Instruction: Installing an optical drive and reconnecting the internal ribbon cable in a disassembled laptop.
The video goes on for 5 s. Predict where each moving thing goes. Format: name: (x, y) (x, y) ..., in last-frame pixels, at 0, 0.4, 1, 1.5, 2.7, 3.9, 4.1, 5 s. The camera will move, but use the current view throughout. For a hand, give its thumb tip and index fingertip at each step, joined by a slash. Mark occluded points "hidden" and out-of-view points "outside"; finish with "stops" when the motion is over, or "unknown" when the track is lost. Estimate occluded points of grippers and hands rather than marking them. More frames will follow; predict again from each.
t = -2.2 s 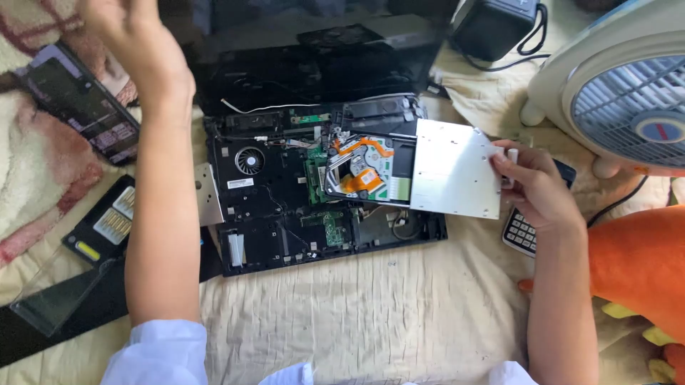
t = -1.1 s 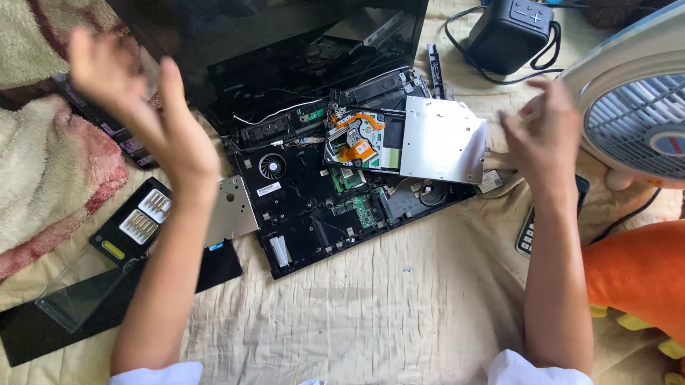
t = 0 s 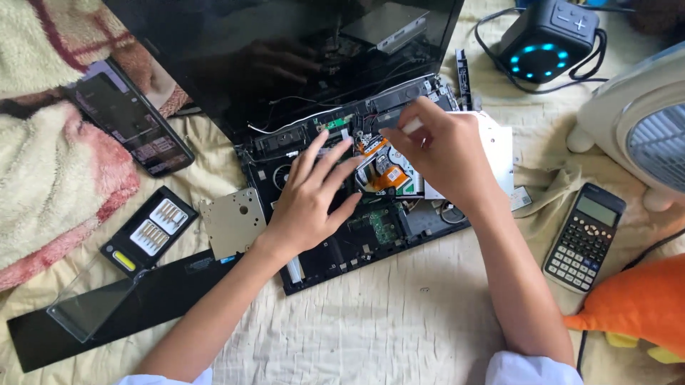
small white screwdriver: (407, 129) (398, 133) (394, 139) (384, 146) (385, 144) (388, 148) (387, 147) (394, 146)
right hand: (385, 133)/(406, 133) (386, 135)/(390, 132) (382, 136)/(387, 135) (379, 136)/(374, 105) (381, 147)/(373, 135) (385, 151)/(370, 119) (389, 145)/(377, 123) (387, 152)/(371, 126)

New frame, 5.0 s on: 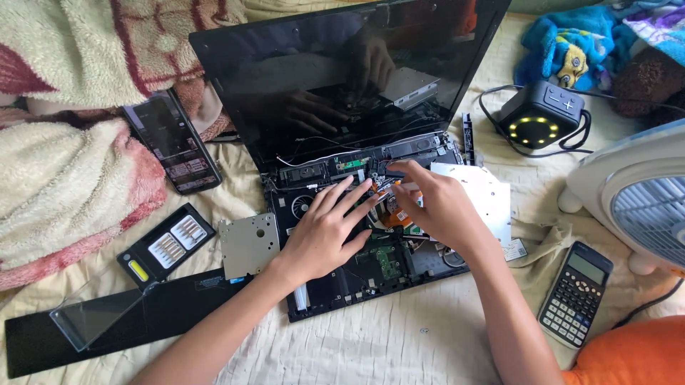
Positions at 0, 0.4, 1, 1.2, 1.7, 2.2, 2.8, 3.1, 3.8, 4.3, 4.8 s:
small white screwdriver: (407, 187) (403, 190) (401, 189) (403, 191) (399, 191) (397, 191) (399, 189) (398, 190) (411, 186) (420, 186) (405, 194)
right hand: (399, 191)/(387, 168) (395, 194)/(380, 171) (395, 190)/(381, 170) (394, 190)/(380, 168) (389, 193)/(378, 168) (389, 191)/(377, 173) (391, 192)/(381, 174) (394, 193)/(378, 177) (407, 187)/(392, 160) (419, 188)/(403, 160) (403, 193)/(389, 172)

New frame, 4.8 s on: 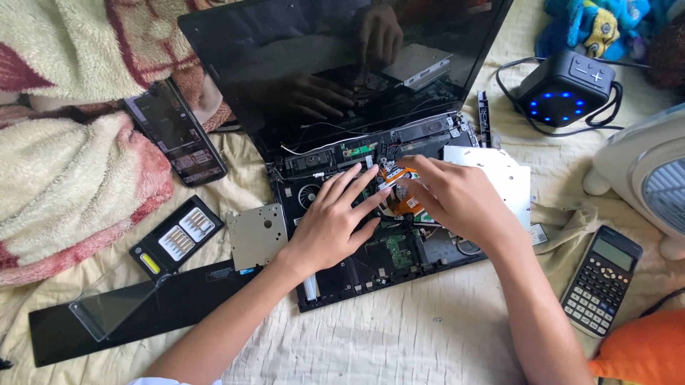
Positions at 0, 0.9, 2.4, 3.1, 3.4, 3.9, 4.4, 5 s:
small white screwdriver: (415, 181) (409, 182) (411, 187) (405, 185) (403, 185) (402, 182) stops
right hand: (413, 179)/(397, 159) (406, 183)/(391, 174) (404, 190)/(389, 172) (403, 190)/(392, 178) (406, 193)/(393, 180) (404, 191)/(391, 176) (403, 187)/(390, 175) (399, 186)/(392, 177)

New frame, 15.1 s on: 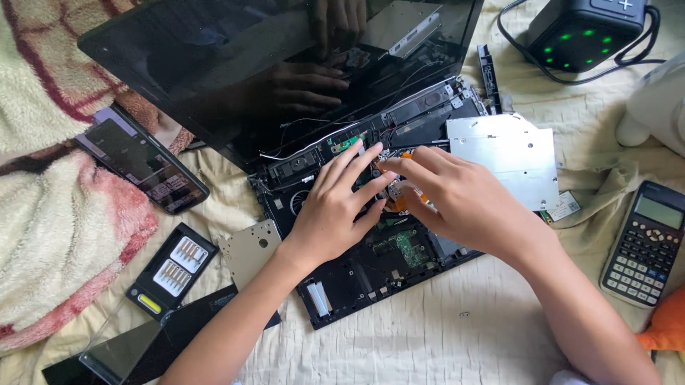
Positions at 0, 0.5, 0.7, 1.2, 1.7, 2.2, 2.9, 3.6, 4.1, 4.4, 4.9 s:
right hand: (399, 193)/(384, 167) (402, 189)/(388, 168) (400, 193)/(383, 168) (402, 192)/(384, 166) (411, 194)/(392, 167) (403, 199)/(391, 171) (406, 197)/(394, 173) (409, 187)/(402, 173) (406, 191)/(398, 171) (398, 196)/(396, 176) (400, 198)/(390, 175)

